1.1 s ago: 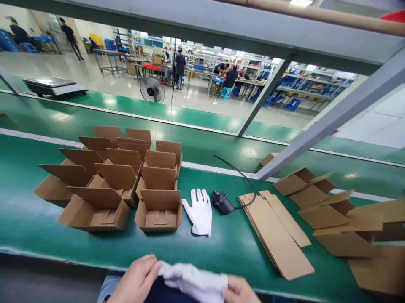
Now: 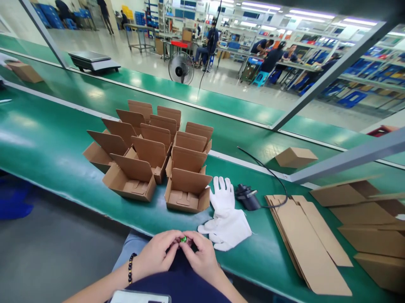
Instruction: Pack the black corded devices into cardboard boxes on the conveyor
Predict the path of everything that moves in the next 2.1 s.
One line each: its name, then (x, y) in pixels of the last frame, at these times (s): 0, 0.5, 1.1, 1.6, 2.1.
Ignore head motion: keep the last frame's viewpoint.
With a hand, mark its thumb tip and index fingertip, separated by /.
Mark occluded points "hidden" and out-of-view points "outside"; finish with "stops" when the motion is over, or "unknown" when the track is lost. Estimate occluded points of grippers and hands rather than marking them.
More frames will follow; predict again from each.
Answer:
left hand: (176, 244)/(184, 241) (175, 245)/(180, 247) (173, 244)/(178, 249) (175, 241)/(176, 246) (172, 244)/(175, 251)

